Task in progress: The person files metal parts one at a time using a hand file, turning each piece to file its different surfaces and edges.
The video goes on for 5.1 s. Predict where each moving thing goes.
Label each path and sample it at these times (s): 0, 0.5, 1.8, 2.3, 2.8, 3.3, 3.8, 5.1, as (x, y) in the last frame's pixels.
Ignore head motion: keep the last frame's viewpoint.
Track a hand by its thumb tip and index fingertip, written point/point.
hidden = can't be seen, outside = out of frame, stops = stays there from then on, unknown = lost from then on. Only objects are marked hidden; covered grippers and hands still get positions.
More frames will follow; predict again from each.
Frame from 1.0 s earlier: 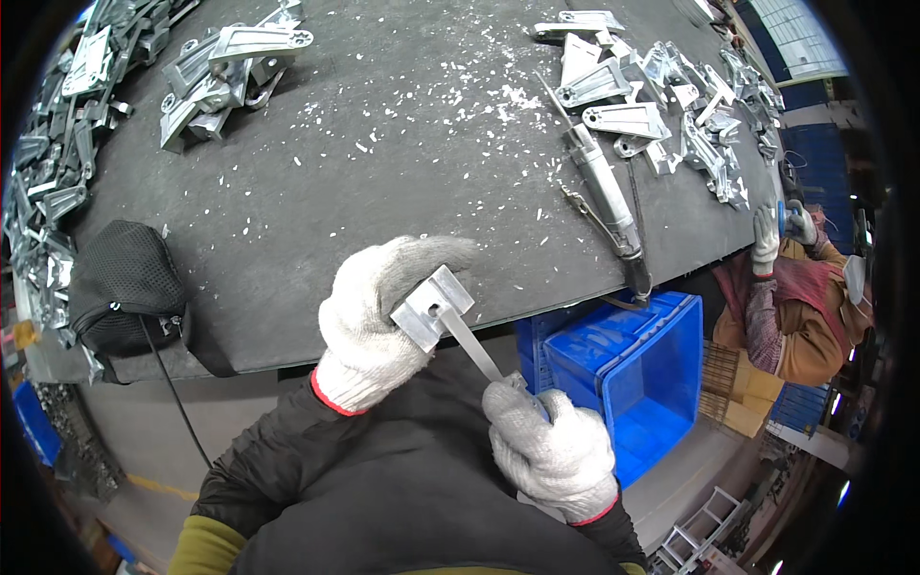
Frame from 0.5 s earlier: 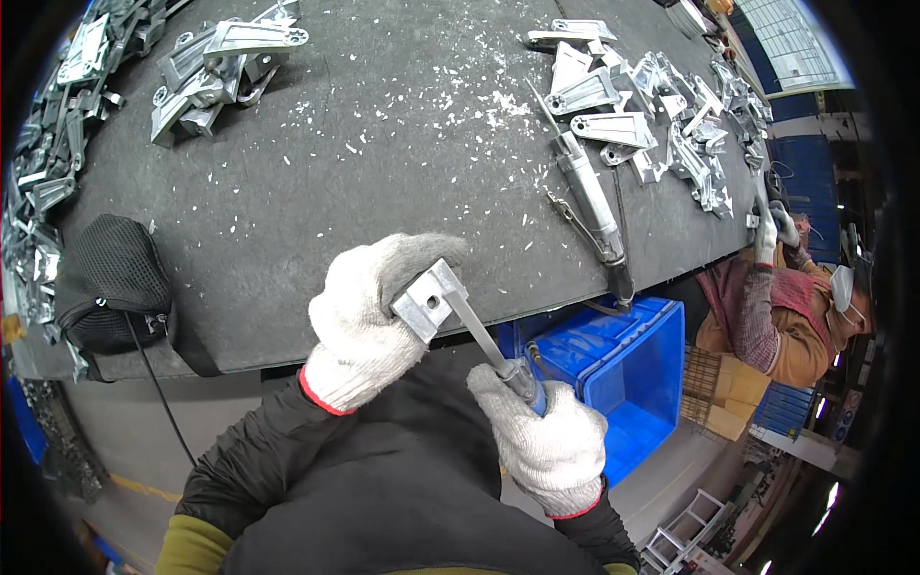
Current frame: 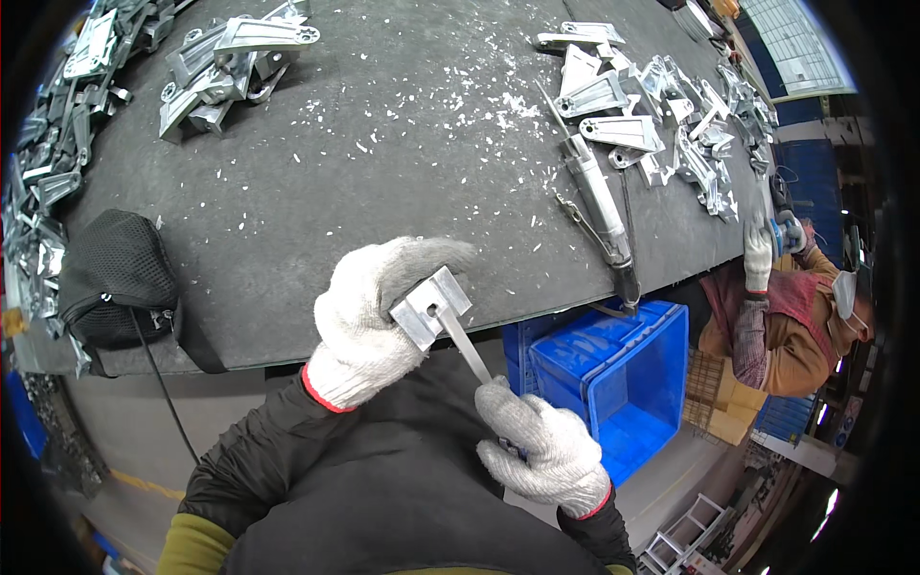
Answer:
hand file with blue handle: (487, 382) (496, 370) (474, 373) (477, 373) (478, 374) (473, 380) (462, 383) (508, 348)
cast metal bracket: (428, 308) (433, 307) (431, 315) (430, 314) (430, 315) (428, 316) (423, 318) (450, 305)
left hand: (457, 304)/(445, 245) (452, 306)/(447, 245) (444, 314)/(448, 255) (445, 304)/(448, 260) (441, 310)/(445, 256) (440, 312)/(438, 254) (437, 313)/(432, 257) (465, 291)/(474, 252)
right hand: (486, 453)/(483, 399) (495, 444)/(490, 390) (480, 454)/(472, 388) (481, 457)/(472, 392) (484, 455)/(471, 391) (488, 443)/(460, 388) (486, 480)/(460, 391) (520, 416)/(497, 369)

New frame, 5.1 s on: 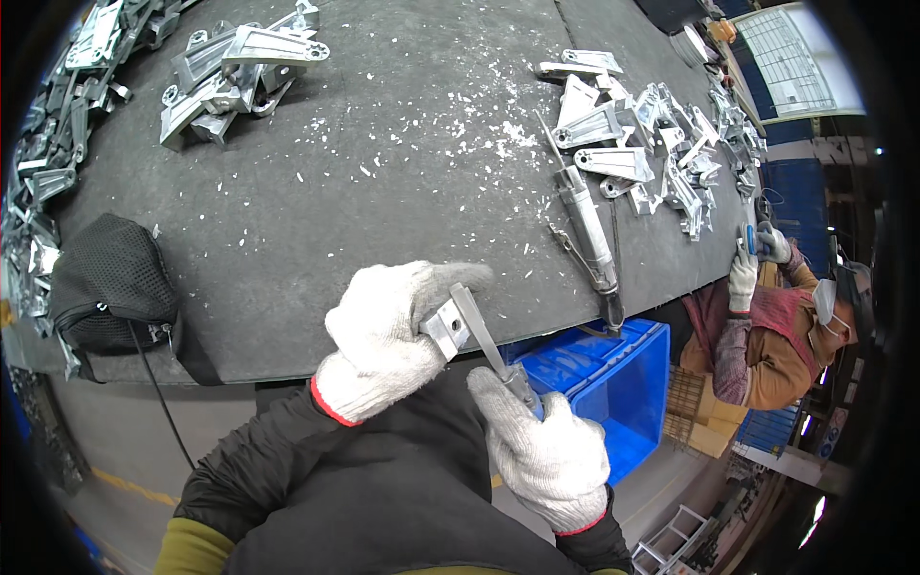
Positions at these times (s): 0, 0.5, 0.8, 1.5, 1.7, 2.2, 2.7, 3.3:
hand file with blue handle: (499, 368) (505, 367) (501, 369) (474, 388) (476, 378) (504, 289) (485, 279) (498, 270)
cast metal bracket: (446, 326) (449, 323) (444, 324) (435, 329) (434, 323) (480, 159) (620, 110) (620, 110)
cast metal bracket: (273, 47) (273, 47) (273, 47) (273, 47) (273, 47) (273, 47) (325, 142) (402, 270)
left hand: (462, 314)/(473, 278) (467, 313)/(474, 277) (467, 317)/(477, 282) (455, 318)/(454, 279) (457, 310)/(463, 281) (489, 193)/(491, 152) (293, 69)/(333, 20) (382, 283)/(408, 257)
right hand: (509, 432)/(489, 388) (517, 433)/(491, 387) (516, 431)/(493, 385) (479, 462)/(470, 401) (482, 457)/(476, 393) (469, 394)/(509, 294) (449, 386)/(488, 284) (456, 371)/(496, 277)

